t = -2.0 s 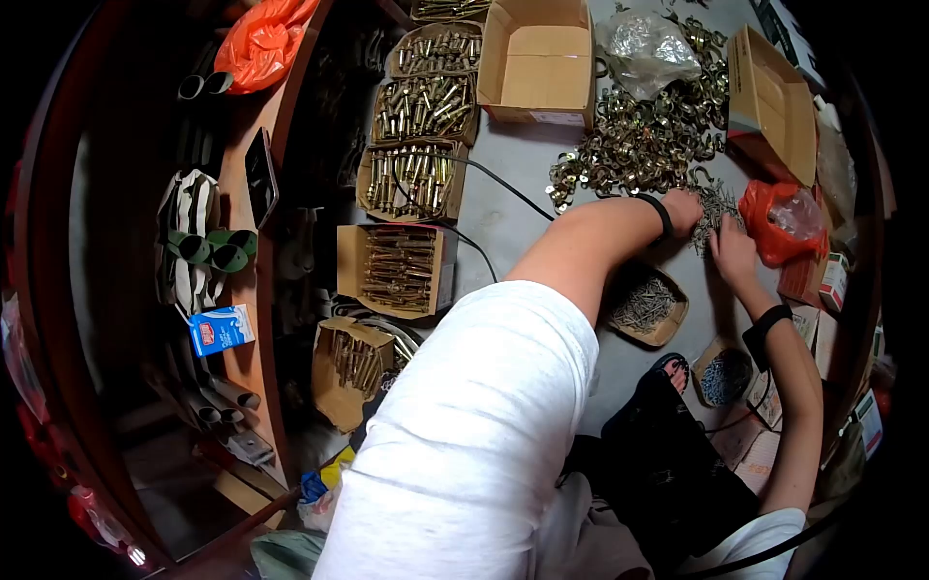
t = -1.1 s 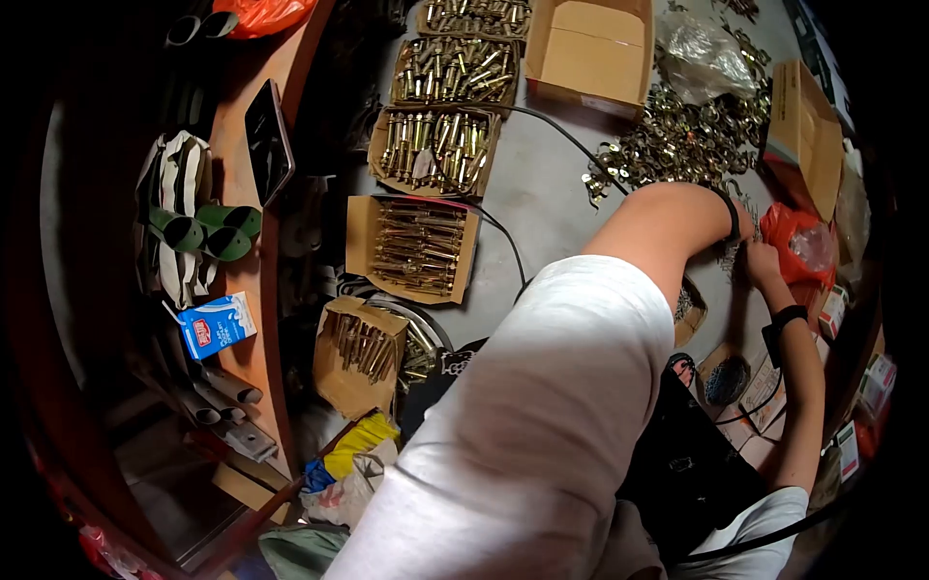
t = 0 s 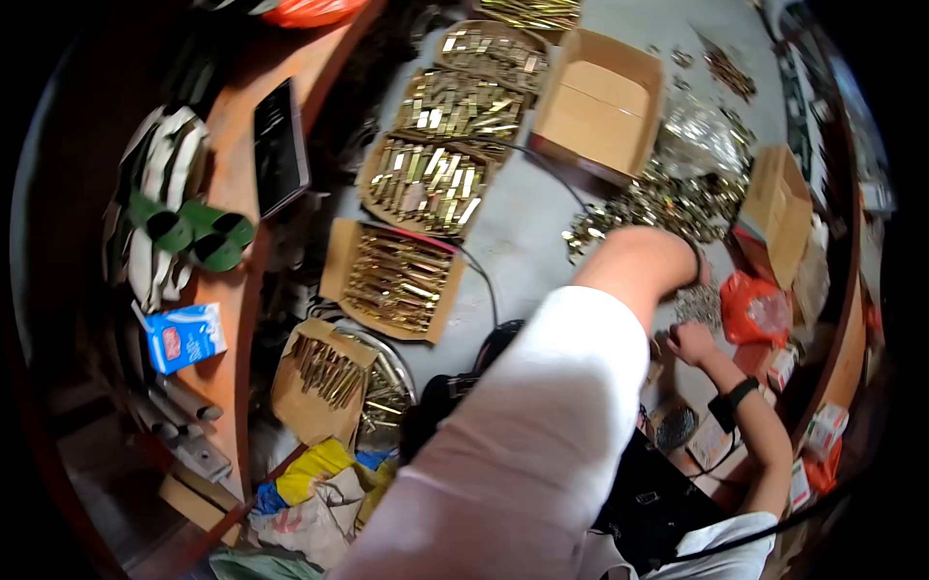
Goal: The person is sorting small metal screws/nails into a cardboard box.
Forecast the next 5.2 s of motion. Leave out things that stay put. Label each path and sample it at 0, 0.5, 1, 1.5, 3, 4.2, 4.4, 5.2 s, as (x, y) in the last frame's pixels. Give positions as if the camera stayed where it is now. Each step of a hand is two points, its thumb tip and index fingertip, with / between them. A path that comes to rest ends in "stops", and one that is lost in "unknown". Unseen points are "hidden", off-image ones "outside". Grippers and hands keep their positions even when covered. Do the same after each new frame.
small cardboard tray of silver screws: (643, 365) (643, 365) (638, 379) (627, 375) (629, 342) stops
left hand: (687, 277)/(691, 274) (648, 331)/(635, 306) (617, 333)/(625, 331) (621, 331)/(626, 327) (666, 292)/(672, 290) (669, 312)/(677, 304) stops
right hand: (667, 338)/(676, 335) (684, 335)/(689, 335) (700, 337)/(705, 336) (647, 347)/(653, 337) (705, 326)/(708, 323) (690, 325)/(691, 316) (690, 325)/(690, 317) (655, 355)/(661, 347)

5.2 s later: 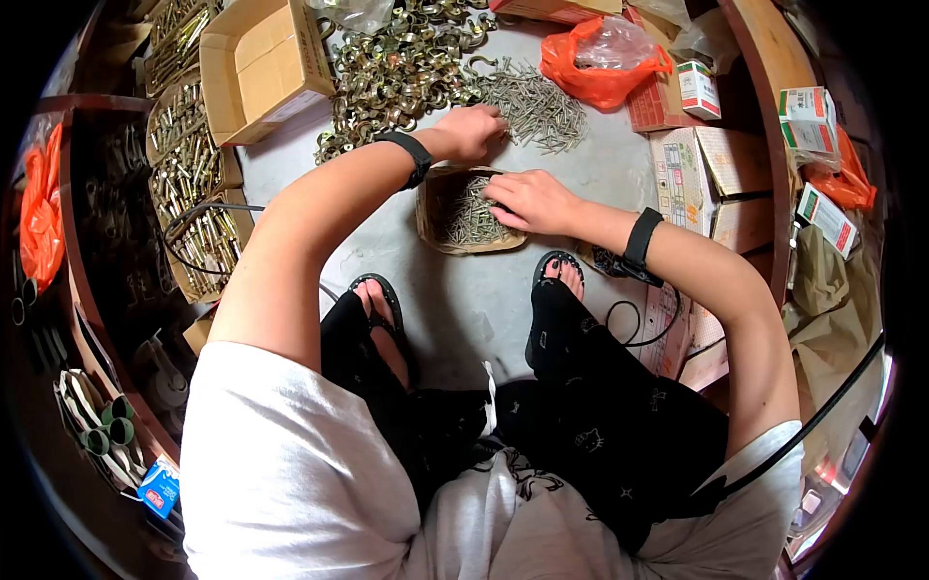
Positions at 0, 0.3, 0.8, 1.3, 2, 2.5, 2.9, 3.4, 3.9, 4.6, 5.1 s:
left hand: (484, 144)/(495, 130) (490, 140)/(495, 128) (483, 138)/(488, 132) (454, 133)/(451, 121) (460, 142)/(459, 134) (474, 181)/(458, 173) (447, 213)/(472, 196) (448, 226)/(475, 210) (441, 237)/(458, 221) (443, 236)/(454, 223) (442, 234)/(466, 222)
right hand: (497, 204)/(494, 191) (536, 140)/(533, 124) (537, 125)/(528, 116) (526, 135)/(526, 125) (482, 202)/(491, 185) (504, 191)/(510, 174) (505, 204)/(497, 191) (519, 222)/(511, 210) (516, 229)/(514, 217) (512, 234)/(507, 219) (505, 227)/(496, 211)

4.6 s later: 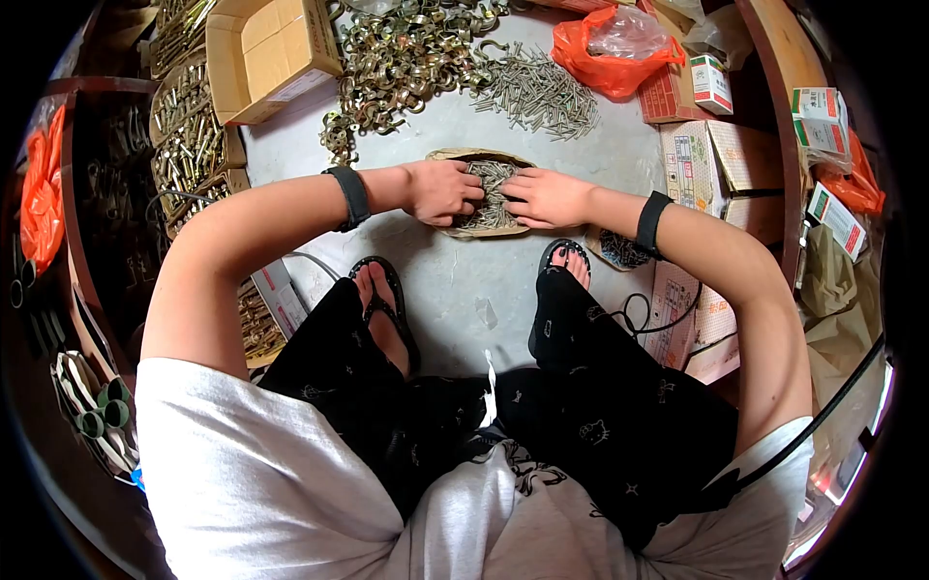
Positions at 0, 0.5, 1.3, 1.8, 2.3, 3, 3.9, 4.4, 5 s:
left hand: (449, 219)/(461, 206) (448, 217)/(473, 205) (450, 214)/(460, 198) (443, 217)/(465, 202) (443, 221)/(464, 210) (444, 215)/(466, 202) (516, 104)/(524, 88) (521, 89)/(529, 75) (521, 80)/(521, 72)
right hand: (519, 219)/(515, 204) (513, 211)/(504, 195) (515, 210)/(503, 193) (512, 242)/(488, 220) (518, 238)/(492, 212) (516, 219)/(506, 202) (557, 79)/(552, 74) (533, 121)/(545, 115) (547, 118)/(559, 112)

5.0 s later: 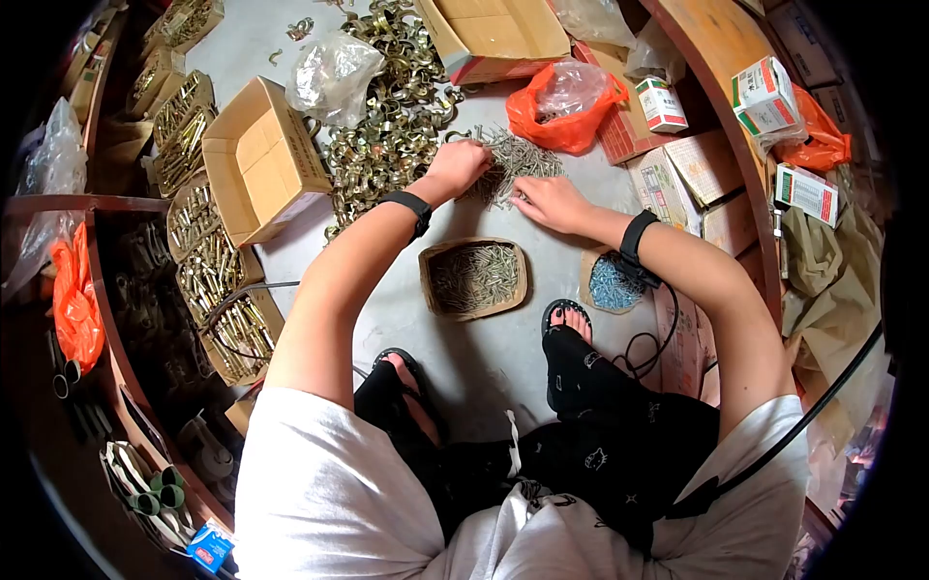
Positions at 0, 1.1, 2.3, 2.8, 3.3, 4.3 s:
left hand: (486, 165)/(485, 157) (469, 187)/(468, 169) (469, 175)/(468, 162) (462, 222)/(448, 212) (455, 206)/(449, 202) (449, 194)/(444, 191)
right hand: (513, 198)/(524, 188) (508, 171)/(509, 157) (559, 200)/(566, 195) (493, 187)/(497, 177) (491, 238)/(496, 229) (499, 241)/(502, 238)

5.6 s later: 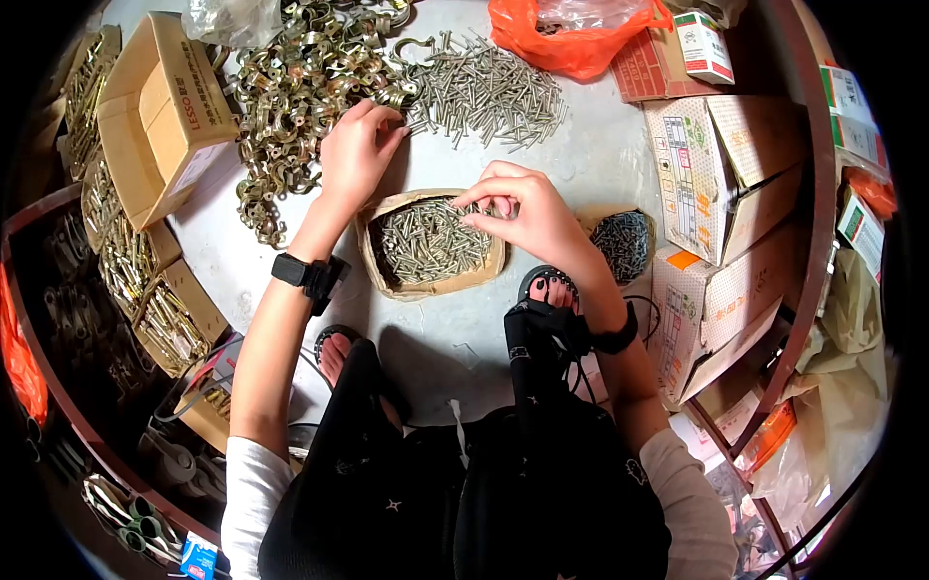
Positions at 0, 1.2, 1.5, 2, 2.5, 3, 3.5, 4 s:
left hand: (403, 125)/(399, 115) (418, 148)/(415, 137) (417, 145)/(415, 138) (407, 172)/(405, 164) (402, 139)/(398, 135) (417, 226)/(415, 203) (431, 135)/(427, 120) (417, 127)/(412, 125)
right hand: (469, 215)/(460, 197) (459, 198)/(453, 191) (467, 170)/(470, 143) (470, 136)/(464, 129) (461, 181)/(461, 166) (470, 121)/(466, 115) (460, 215)/(460, 199) (466, 198)/(465, 190)

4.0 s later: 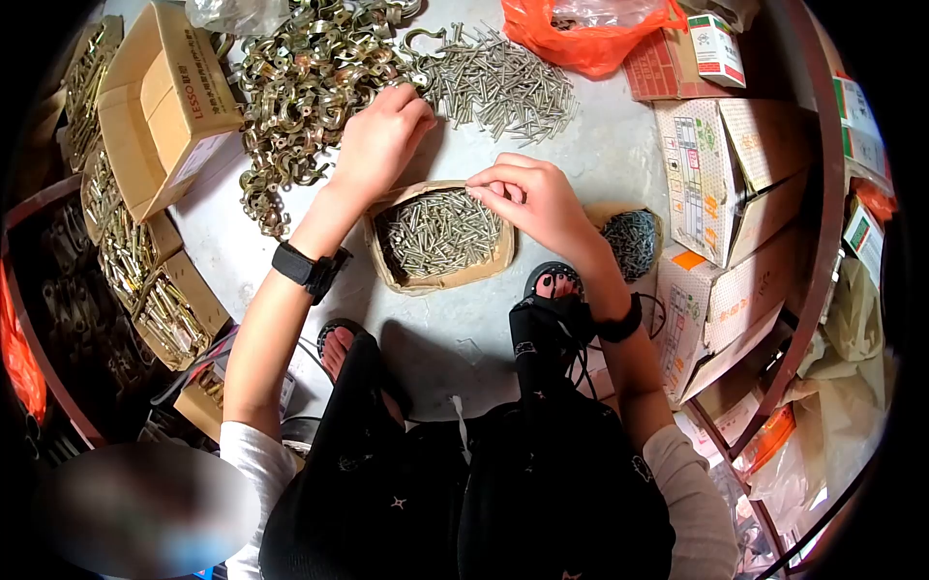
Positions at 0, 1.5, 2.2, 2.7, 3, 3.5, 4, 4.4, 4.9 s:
left hand: (427, 119)/(422, 117) (403, 238)/(407, 231) (287, 274)/(278, 248) (311, 233)/(284, 208) (180, 250)/(181, 207) (305, 355)/(296, 360) (311, 339)/(302, 348) (311, 340)/(301, 351) (309, 348)/(300, 360)
right hand: (476, 192)/(476, 185) (446, 154)/(452, 145) (547, 209)/(549, 187) (589, 200)/(582, 173) (610, 190)/(609, 165) (579, 211)/(576, 194) (541, 208)/(538, 191) (552, 216)/(551, 203) (553, 223)/(549, 212)

